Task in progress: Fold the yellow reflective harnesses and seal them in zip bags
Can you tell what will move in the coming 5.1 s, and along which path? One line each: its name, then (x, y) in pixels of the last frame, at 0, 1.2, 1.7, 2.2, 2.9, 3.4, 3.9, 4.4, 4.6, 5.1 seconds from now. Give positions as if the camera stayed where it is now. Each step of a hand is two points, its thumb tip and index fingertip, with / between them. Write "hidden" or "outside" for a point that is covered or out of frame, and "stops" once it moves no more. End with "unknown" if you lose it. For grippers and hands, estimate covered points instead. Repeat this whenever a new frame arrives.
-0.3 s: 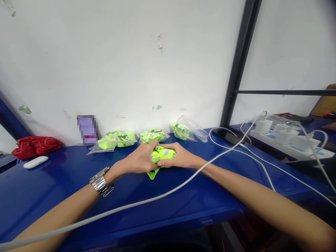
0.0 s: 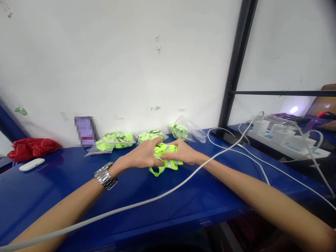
yellow reflective harness: (166, 155) (165, 153) (164, 154) (167, 154) (172, 150) (171, 148) (169, 150) (166, 152) (168, 151) (173, 147)
clear zip bag: (192, 130) (192, 130) (192, 130) (192, 130) (192, 130) (192, 129) (137, 112) (131, 152) (131, 150) (133, 167)
left hand: (165, 164)/(161, 151) (171, 157)/(162, 145) (170, 150)/(168, 142) (163, 173)/(173, 149) (167, 169)/(173, 141) (180, 120)/(177, 120) (149, 118)/(146, 119) (121, 161)/(131, 145) (117, 163)/(136, 154) (144, 184)/(149, 148)
right hand: (162, 159)/(161, 156) (164, 154)/(159, 148) (166, 163)/(160, 135) (169, 161)/(160, 138) (170, 151)/(165, 138) (168, 149)/(166, 136) (167, 152)/(166, 136) (164, 152)/(164, 138) (166, 152)/(164, 138) (170, 147)/(170, 134)

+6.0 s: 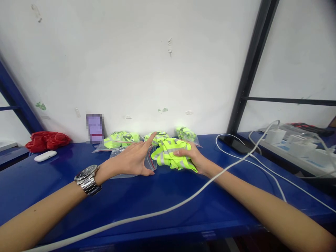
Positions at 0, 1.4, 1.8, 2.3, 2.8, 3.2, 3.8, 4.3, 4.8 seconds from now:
yellow reflective harness: (174, 154) (168, 165) (169, 167) (169, 165) (168, 165) (171, 173) (168, 164) (168, 162) (167, 160)
clear zip bag: (135, 161) (131, 158) (130, 158) (131, 155) (132, 158) (134, 159) (144, 143) (152, 145) (149, 145)
left hand: (154, 173)/(156, 133) (158, 168)/(162, 142) (158, 169)/(162, 143) (160, 172)/(165, 140) (158, 170)/(161, 148) (163, 172)/(174, 155) (154, 169)/(170, 151) (156, 156)/(155, 160) (160, 163)/(160, 168)
right hand: (174, 154)/(169, 144) (164, 169)/(158, 149) (164, 170)/(163, 168) (165, 164)/(163, 159) (166, 167)/(165, 164) (163, 174)/(167, 172) (162, 162)/(162, 161) (167, 165)/(162, 157) (165, 166)/(166, 153)

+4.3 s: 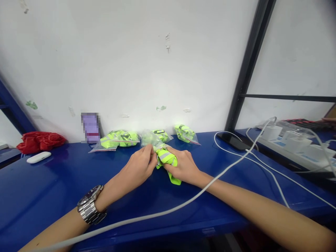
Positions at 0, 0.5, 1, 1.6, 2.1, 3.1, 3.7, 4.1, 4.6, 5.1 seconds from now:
yellow reflective harness: (167, 160) (167, 158) (167, 160) (165, 160) (165, 157) (166, 163) (168, 174) (166, 173) (163, 173) (159, 168)
clear zip bag: (151, 143) (149, 143) (152, 144) (146, 150) (146, 146) (155, 161) (152, 168) (152, 165) stops
left hand: (156, 155)/(154, 159) (160, 162)/(160, 167) (155, 156)/(152, 159) (162, 165)/(160, 173) (157, 158)/(155, 160) (157, 176)/(161, 144) (169, 179)/(169, 162) (169, 177)/(170, 154) (164, 174)/(171, 156) (166, 190)/(167, 151)
right hand: (167, 164)/(162, 156) (165, 165)/(165, 151) (162, 164)/(163, 157) (164, 162)/(164, 155) (164, 157)/(162, 155) (168, 159)/(167, 164) (163, 170)/(169, 175) (160, 167)/(166, 171) (159, 170)/(167, 174) (158, 173)/(163, 174)

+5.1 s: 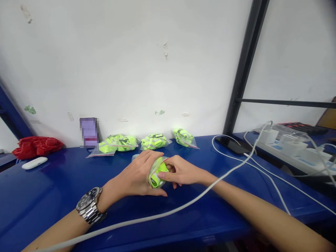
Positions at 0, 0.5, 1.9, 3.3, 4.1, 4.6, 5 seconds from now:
yellow reflective harness: (158, 174) (161, 181) (156, 156) (157, 158) (160, 159) (158, 160) (158, 162)
clear zip bag: (151, 169) (159, 178) (156, 154) (157, 155) (160, 156) stops
left hand: (165, 196)/(165, 156) (164, 182)/(168, 168) (146, 154)/(149, 143) (142, 150)/(143, 147) (141, 142)/(137, 144) (137, 141)/(135, 143) (142, 148)/(145, 147)
right hand: (157, 179)/(162, 179) (166, 172)/(171, 177) (172, 154)/(172, 153) (174, 152)/(170, 154) (174, 140)/(177, 139) (175, 143)/(175, 141) (177, 144)/(174, 145)

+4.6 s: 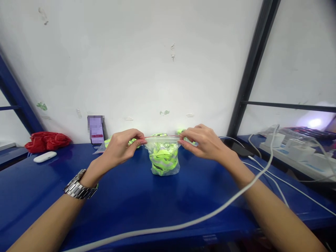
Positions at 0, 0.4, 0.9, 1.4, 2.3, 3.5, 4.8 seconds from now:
clear zip bag: (164, 156) (165, 158) (164, 159) (163, 158) (163, 158) (162, 160) (164, 163)
left hand: (145, 140)/(143, 141) (150, 147)/(152, 146) (146, 143)/(145, 144) (142, 141)/(146, 133) (143, 144)/(145, 131) (146, 146)/(145, 148) (155, 154)/(157, 155)
right hand: (181, 143)/(181, 142) (183, 144)/(180, 145) (183, 144)/(184, 145) (182, 142)/(179, 142) (182, 140)/(185, 143) (180, 145)/(182, 147) (177, 151)/(178, 153)

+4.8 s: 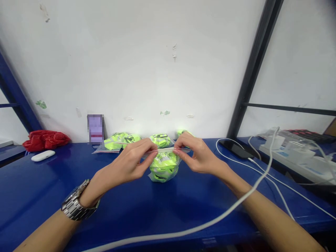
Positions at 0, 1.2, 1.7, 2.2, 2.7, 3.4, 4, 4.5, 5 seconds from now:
yellow reflective harness: (164, 166) (161, 171) (164, 172) (162, 168) (162, 163) (200, 124) (211, 142) (206, 143) (206, 143)
clear zip bag: (164, 164) (161, 168) (164, 170) (162, 166) (162, 160) (199, 124) (211, 142) (206, 143) (206, 143)
bagged yellow harness: (111, 143) (111, 143) (111, 143) (111, 143) (111, 143) (113, 139) (102, 136) (169, 161) (165, 156)
left hand: (154, 154)/(156, 155) (158, 159)/(159, 160) (161, 163)/(161, 165) (159, 158)/(156, 160) (146, 149)/(146, 154) (118, 139)/(117, 134) (102, 133)/(100, 135) (164, 171)/(169, 163) (161, 158)/(155, 165)
right hand: (177, 151)/(178, 154) (169, 158)/(169, 161) (168, 160)/(171, 165) (171, 155)/(172, 159) (180, 149)/(180, 150) (201, 133)/(203, 122) (194, 141)/(191, 129) (181, 163)/(184, 167) (170, 164)/(172, 169)

